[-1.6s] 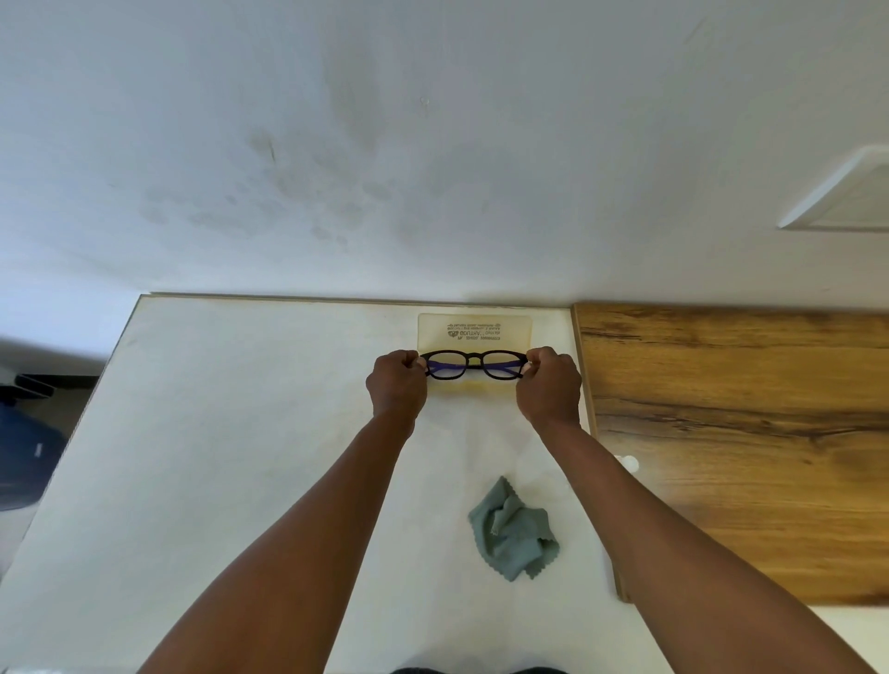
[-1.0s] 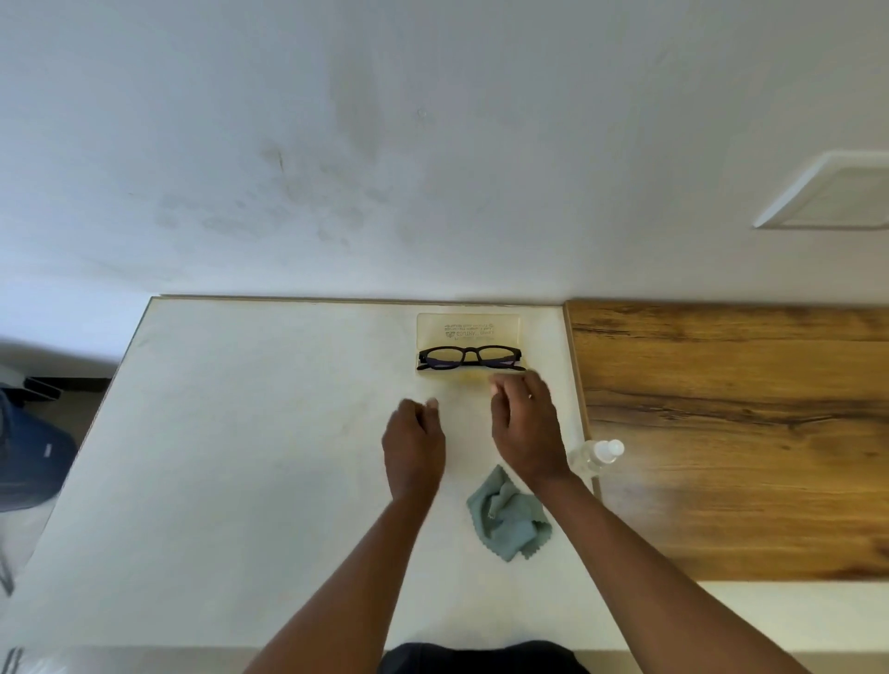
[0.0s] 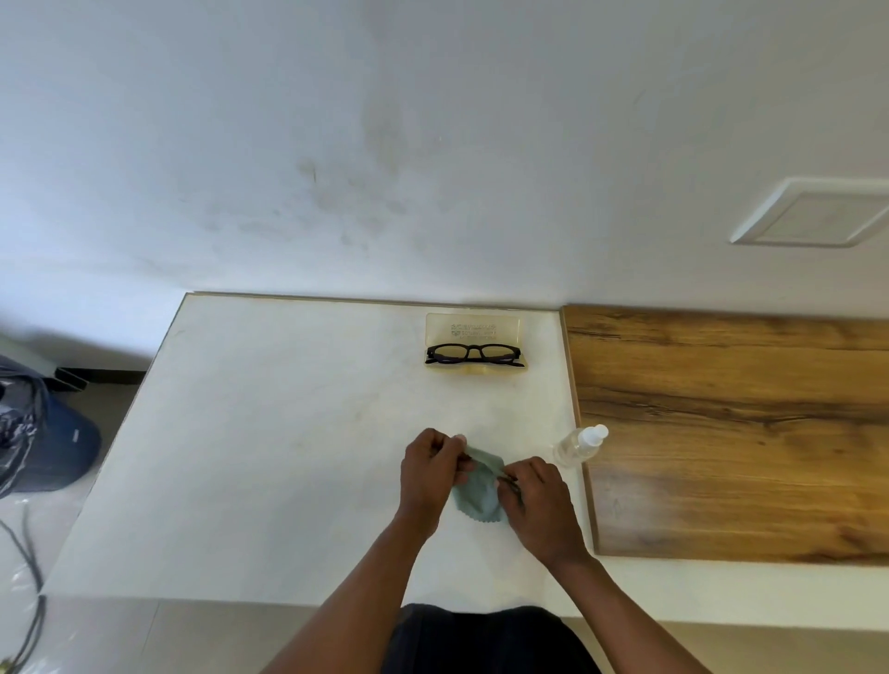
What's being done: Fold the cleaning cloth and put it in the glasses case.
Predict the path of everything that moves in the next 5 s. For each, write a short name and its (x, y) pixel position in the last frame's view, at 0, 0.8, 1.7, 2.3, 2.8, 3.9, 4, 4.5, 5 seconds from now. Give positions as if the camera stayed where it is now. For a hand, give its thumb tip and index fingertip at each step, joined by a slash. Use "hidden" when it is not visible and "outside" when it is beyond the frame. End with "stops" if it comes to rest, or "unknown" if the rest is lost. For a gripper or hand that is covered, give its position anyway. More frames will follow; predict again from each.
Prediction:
green cleaning cloth: (481, 485) (469, 407) (473, 458) stops
left hand: (460, 438)/(457, 454) (426, 387)/(436, 377) (423, 496)/(432, 489) (408, 503)/(417, 495) (415, 477)/(409, 462) (411, 431)/(458, 398) (417, 430)/(454, 398) (439, 487)/(426, 421) (438, 529)/(424, 497)
right hand: (501, 480)/(503, 477) (513, 383)/(505, 376) (521, 528)/(505, 502) (516, 517)/(510, 513) (486, 516)/(500, 502) (473, 526)/(482, 499) (490, 512)/(490, 478) (509, 481)/(496, 429) (513, 492)/(523, 496)

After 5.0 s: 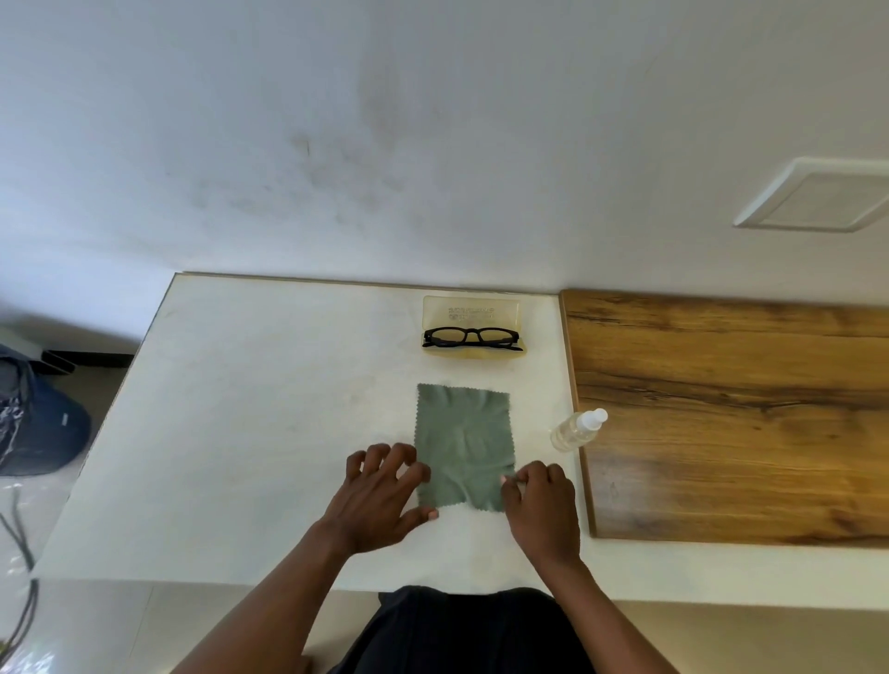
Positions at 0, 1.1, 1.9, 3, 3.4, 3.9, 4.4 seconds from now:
green cleaning cloth: (465, 446) (463, 442) (464, 427) (463, 413) (465, 413) (463, 423) (459, 420)
left hand: (434, 513)/(420, 481) (413, 505)/(420, 496) (422, 449)/(428, 447) (423, 402)/(412, 393) (418, 453)/(428, 440) (399, 461)/(421, 446) (413, 413)/(418, 414)
right hand: (510, 476)/(519, 480) (509, 490)/(495, 480) (500, 461)/(503, 452) (500, 403)/(509, 388) (496, 461)/(501, 453) (503, 449)/(502, 452) (502, 425)/(499, 415)

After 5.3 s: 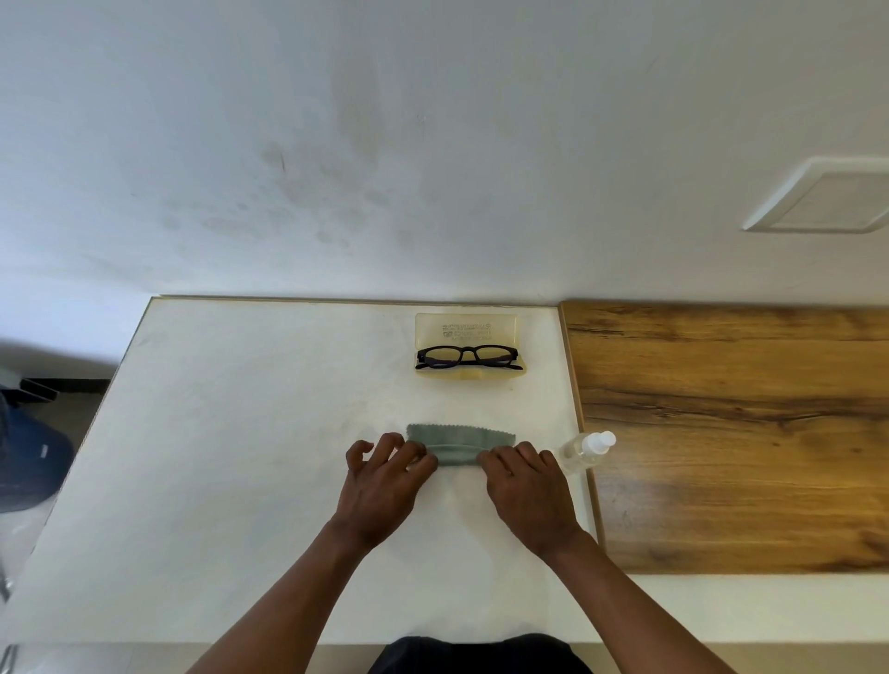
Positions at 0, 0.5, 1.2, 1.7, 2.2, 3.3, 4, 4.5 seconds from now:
green cleaning cloth: (460, 445) (457, 440) (460, 439) (455, 436) (453, 437) (471, 442) (471, 438) (461, 410)
left hand: (399, 470)/(425, 473) (419, 436)/(423, 434) (419, 426)/(389, 429) (425, 425)/(421, 430) (450, 430)/(429, 407) (459, 429)/(444, 447) (457, 429)/(447, 436) (451, 400)/(440, 392)
right hand: (500, 480)/(489, 469) (495, 450)/(490, 443) (497, 439)/(492, 424) (482, 501)/(473, 453) (479, 425)/(472, 418) (485, 437)/(495, 420) (504, 426)/(503, 422) (470, 405)/(478, 397)

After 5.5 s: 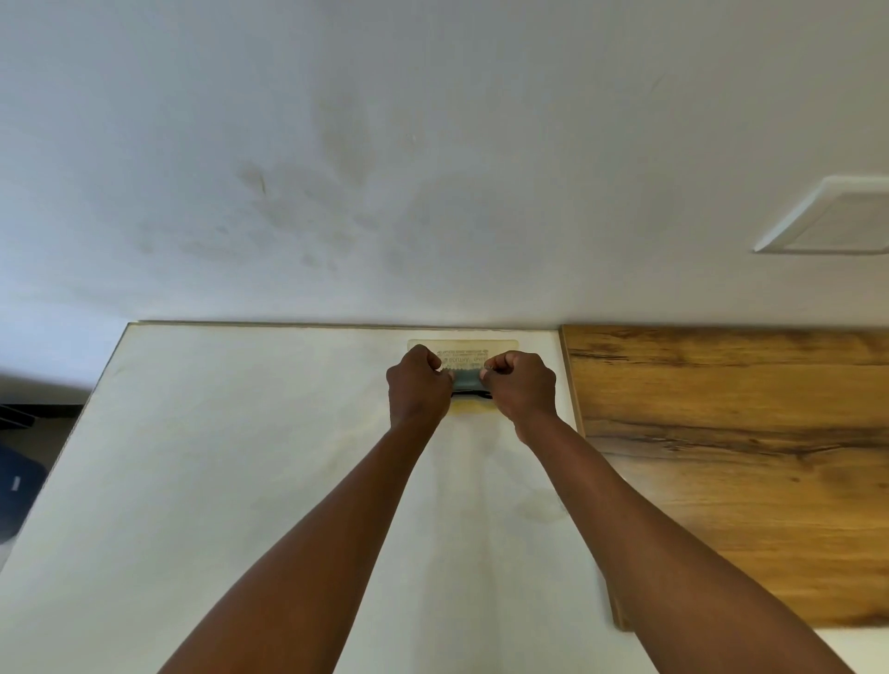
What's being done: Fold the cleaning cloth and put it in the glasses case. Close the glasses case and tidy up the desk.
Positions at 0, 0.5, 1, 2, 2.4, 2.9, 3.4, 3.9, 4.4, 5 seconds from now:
black-framed glasses: (469, 392) (469, 392) (469, 392) (469, 392) hidden hidden hidden hidden (459, 408) (453, 469)
green cleaning cloth: (468, 379) (465, 394) (462, 388) (453, 397) (453, 397) (453, 397) (453, 397) hidden hidden hidden
translucent yellow glasses case: (467, 372) (467, 372) (462, 381) (453, 401) (453, 398) (455, 399) (454, 400) (452, 403) (460, 410) (452, 466)
left hand: (448, 371)/(437, 365) (444, 386)/(442, 383) (423, 378)/(428, 375) (400, 410)/(405, 394) (389, 409)/(396, 383) (425, 416)/(435, 379) (426, 410)/(435, 374) (433, 416)/(430, 388) (431, 409)/(395, 390) (420, 461)/(387, 439)
right hand: (483, 369)/(485, 369) (486, 385)/(486, 378) (491, 352)/(493, 329) (501, 411)/(503, 374) (489, 424)/(476, 382) (496, 423)/(482, 381) (495, 426)/(484, 384) (475, 410)/(481, 391) (493, 394)/(519, 383) (490, 442)/(514, 429)

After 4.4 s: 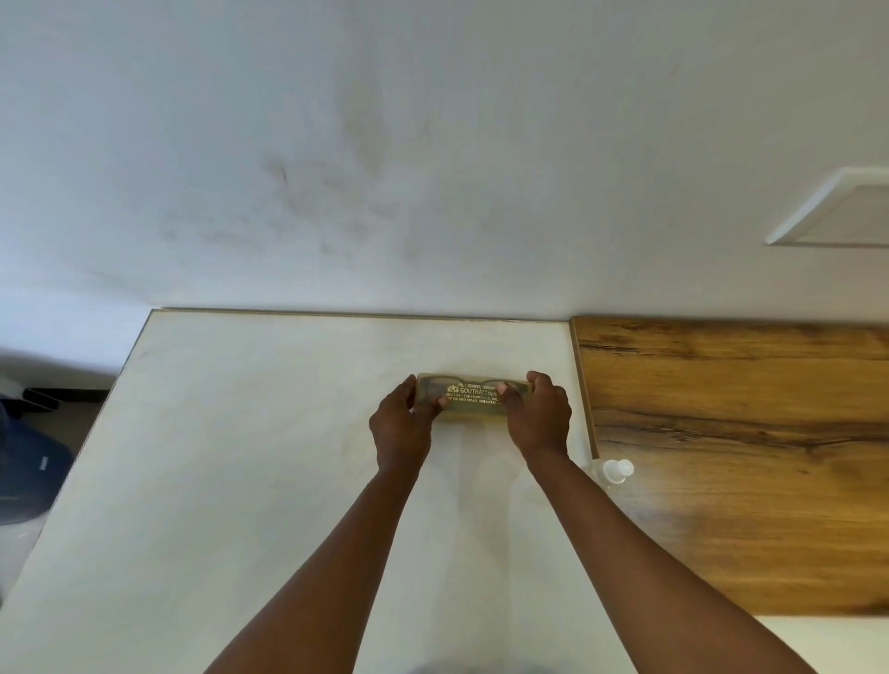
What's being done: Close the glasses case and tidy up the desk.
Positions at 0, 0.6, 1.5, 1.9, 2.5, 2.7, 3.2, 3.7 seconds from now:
black-framed glasses: (472, 392) (466, 444) (462, 476) (464, 480) (467, 487) (467, 487) (467, 487) hidden
translucent yellow glasses case: (472, 396) (464, 448) (462, 481) (464, 489) stops
small clear spray bottle: (608, 474) (608, 474) (608, 474) (608, 474) (592, 467) (575, 461) (556, 457) (555, 458)
left hand: (443, 395)/(408, 377) (432, 445)/(400, 425) (423, 467)/(391, 450) (501, 464)/(502, 476) (573, 477)/(572, 443) (556, 465)/(552, 436) (539, 459)/(537, 434) (515, 459)/(519, 461)
right hand: (503, 383)/(530, 372) (500, 429)/(524, 417) (504, 459)/(527, 435) (546, 510)/(549, 524) (596, 490)/(607, 456) (575, 480)/(587, 447) (557, 477)/(568, 442) (589, 488)/(591, 460)

